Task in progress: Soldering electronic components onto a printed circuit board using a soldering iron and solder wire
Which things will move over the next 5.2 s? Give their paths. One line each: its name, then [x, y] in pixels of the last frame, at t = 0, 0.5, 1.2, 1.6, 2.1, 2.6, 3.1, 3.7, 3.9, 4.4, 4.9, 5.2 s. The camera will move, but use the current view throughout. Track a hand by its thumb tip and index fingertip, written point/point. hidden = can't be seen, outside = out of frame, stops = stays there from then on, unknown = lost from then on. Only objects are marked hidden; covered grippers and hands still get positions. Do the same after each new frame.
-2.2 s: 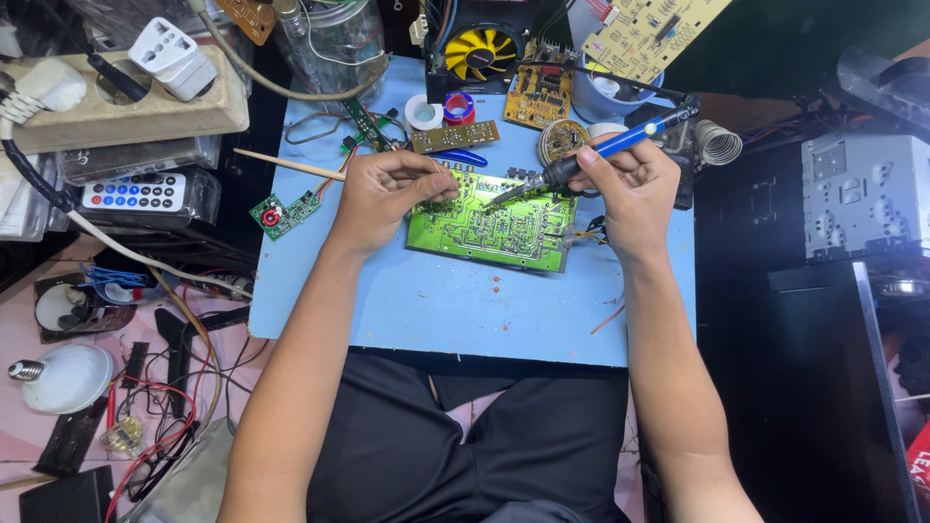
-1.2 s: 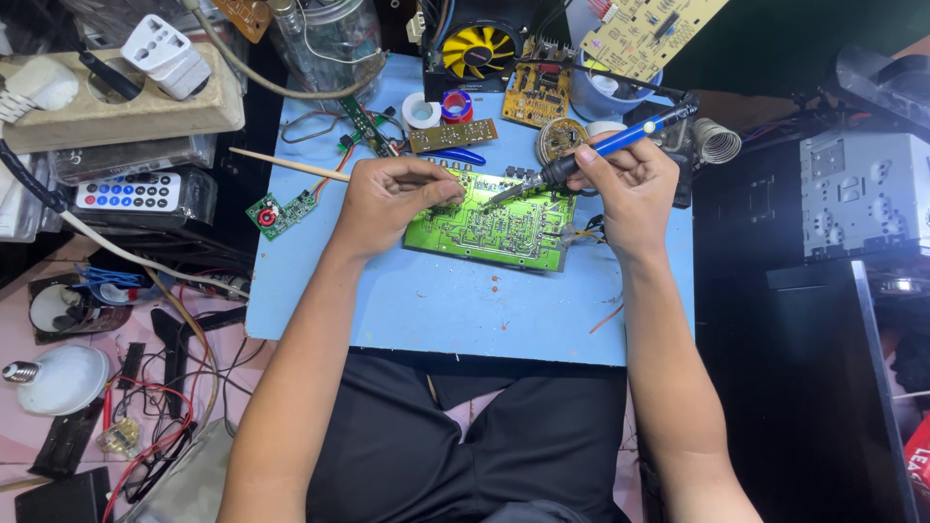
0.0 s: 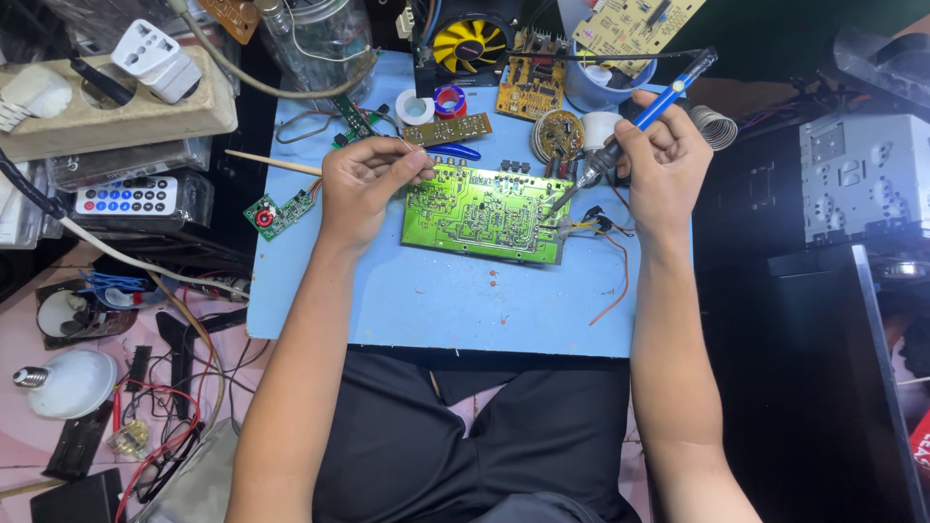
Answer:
blue and black soldering iron: [628, 132] [630, 128] [638, 122] [640, 120] [648, 116] [646, 116] [648, 115] [648, 116] [633, 121] [611, 128] [604, 134] [593, 142]
thin solder wire: [437, 166] [438, 165] [437, 166] [437, 165] [437, 165] [437, 164] [437, 163] [436, 161] [436, 160] [436, 161] [452, 181] [449, 182]
left hand: [421, 160]/[421, 156] [422, 159]/[423, 154] [423, 161]/[422, 155] [423, 161]/[422, 156] [423, 161]/[423, 156] [424, 161]/[424, 155] [424, 161]/[424, 156] [422, 160]/[425, 145] [422, 158]/[427, 141] [420, 154]/[411, 150] [440, 178]/[417, 163] [438, 181]/[429, 163]
right hand: [621, 122]/[631, 99] [628, 111]/[649, 82] [639, 107]/[665, 76] [642, 106]/[664, 77] [650, 103]/[674, 71] [647, 105]/[671, 73] [650, 104]/[675, 72] [649, 104]/[665, 77] [637, 110]/[644, 92] [620, 115]/[627, 103] [607, 125]/[618, 114] [596, 132]/[608, 120]

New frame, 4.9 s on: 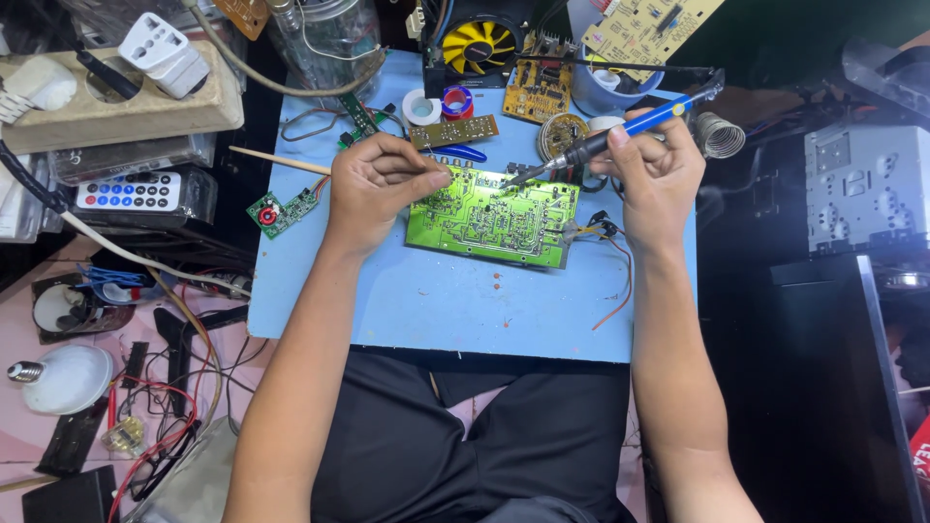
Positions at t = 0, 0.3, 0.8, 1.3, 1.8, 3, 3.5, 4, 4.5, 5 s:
blue and black soldering iron: [613, 138] [601, 147] [595, 149] [586, 152] [587, 150] [595, 146] stops
thin solder wire: [459, 183] [457, 183] [455, 195] [456, 192] [455, 175] [429, 155] [435, 164] [434, 153] [419, 143] [419, 144]
left hand: [448, 179]/[425, 164] [445, 182]/[436, 164] [440, 191]/[433, 175] [442, 190]/[434, 165] [438, 174]/[433, 161] [419, 150]/[409, 114] [422, 160]/[417, 113] [424, 154]/[412, 140] [408, 139]/[399, 122] [410, 140]/[399, 116]
right hand: [617, 129]/[627, 119] [606, 136]/[618, 125] [597, 141]/[611, 129] [582, 149]/[601, 131] [587, 145]/[602, 130] [598, 139]/[610, 126] stops

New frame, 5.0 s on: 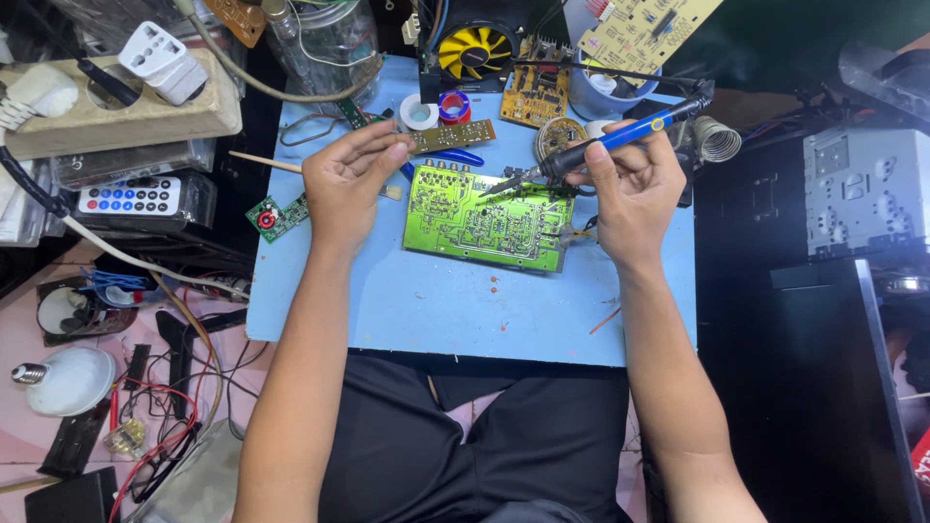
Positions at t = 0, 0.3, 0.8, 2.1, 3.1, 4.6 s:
thin solder wire: [414, 150] [419, 151] [443, 175] [422, 153] [434, 164] [410, 151]
left hand: [405, 146]/[395, 122] [409, 144]/[399, 135] [430, 171]/[418, 158] [408, 145]/[395, 130] [412, 157]/[404, 111] [393, 147]/[379, 110]

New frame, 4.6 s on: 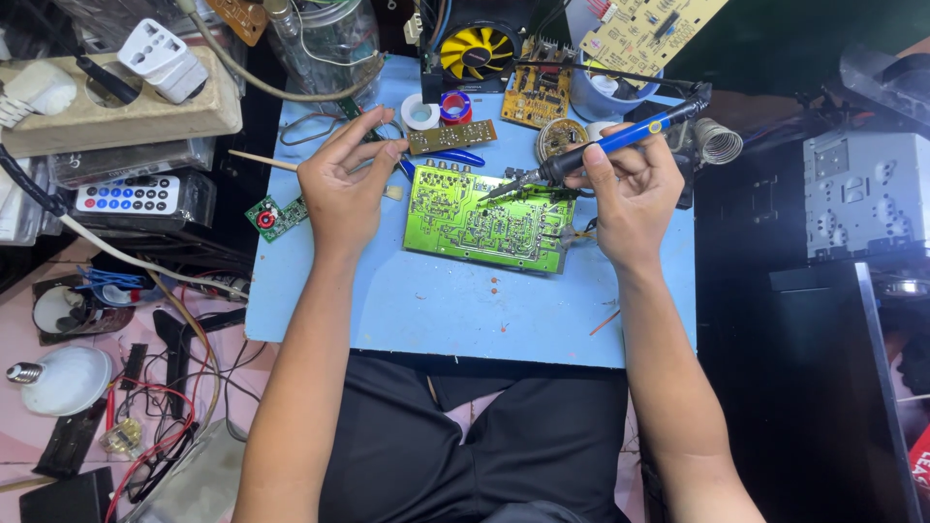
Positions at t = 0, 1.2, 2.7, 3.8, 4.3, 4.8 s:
blue and black soldering iron: [590, 154] [579, 162] [554, 173] stops
thin solder wire: [411, 151] [436, 171] [436, 187] stops
left hand: [394, 147]/[380, 109] [423, 163]/[415, 149] [427, 176]/[420, 164] [431, 180]/[424, 168] stops
right hand: [592, 147]/[605, 133] [576, 157]/[590, 141] [545, 175]/[560, 159] stops

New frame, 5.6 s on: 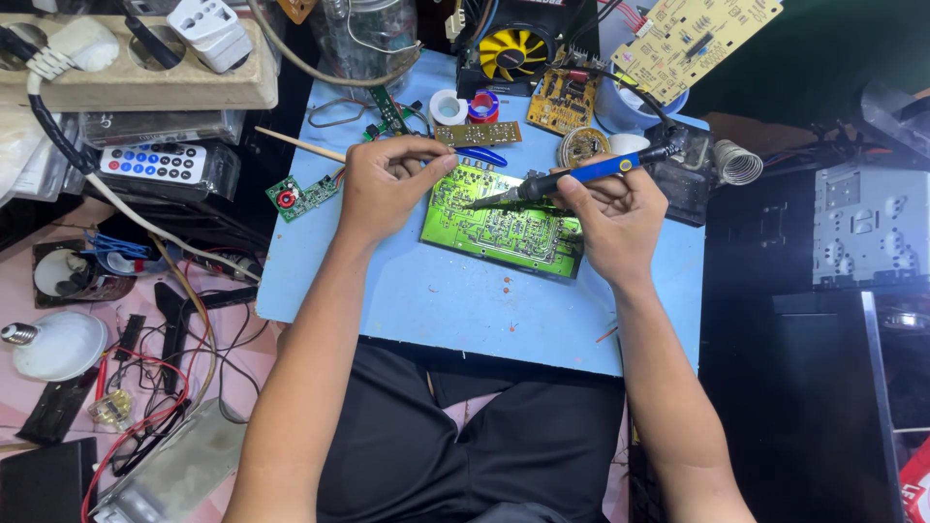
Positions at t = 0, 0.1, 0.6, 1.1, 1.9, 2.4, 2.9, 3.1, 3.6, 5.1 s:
blue and black soldering iron: [573, 179] [572, 179] [574, 178] [578, 176] [607, 166] [603, 167] [607, 166] [607, 163] stops
thin solder wire: [459, 173] [459, 173] [460, 173] [459, 173] [465, 174] [463, 172] [467, 169] [462, 155] [454, 152] [465, 173]
left hand: [450, 162]/[449, 152] [450, 162]/[449, 151] [449, 161]/[447, 151] [448, 163]/[447, 152] [460, 167]/[454, 156] [454, 160]/[449, 152] [461, 161]/[450, 153] [452, 154]/[447, 145] [440, 145]/[433, 138] [458, 163]/[450, 151]
right hand: [567, 180]/[585, 165] [566, 180]/[585, 166] [571, 179]/[591, 166] [571, 176]/[587, 162] [610, 158]/[625, 149] [608, 158]/[620, 152] [608, 157]/[619, 151] stops

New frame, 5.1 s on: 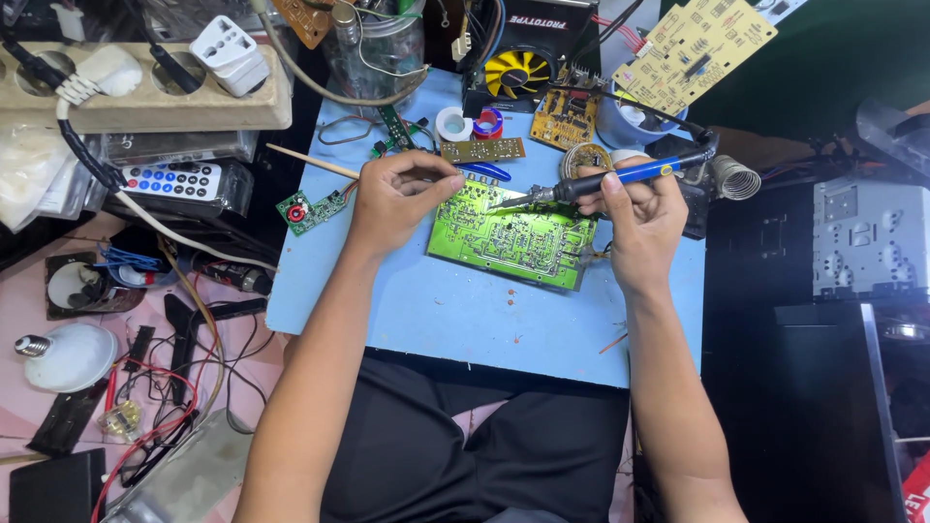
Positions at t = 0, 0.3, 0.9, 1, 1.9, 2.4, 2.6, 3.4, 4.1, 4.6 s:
blue and black soldering iron: [603, 182] [606, 181] [603, 181] [603, 182] [590, 193] [593, 191] [593, 191] stops
left hand: [466, 182]/[457, 171] [462, 173]/[454, 162] [457, 172]/[450, 159] [457, 172]/[450, 159] [467, 204]/[461, 191] [459, 182]/[454, 172] [460, 179]/[453, 167] [460, 182]/[454, 171] [464, 185]/[455, 172] [463, 191]/[457, 180]
right hand: [607, 176]/[615, 167] [611, 178]/[623, 166] [601, 181]/[618, 165] [601, 181]/[617, 166] [594, 188]/[597, 180] [598, 187]/[611, 177] [596, 187]/[610, 177] [598, 189]/[611, 178] [595, 189]/[606, 178] [587, 192]/[594, 182]

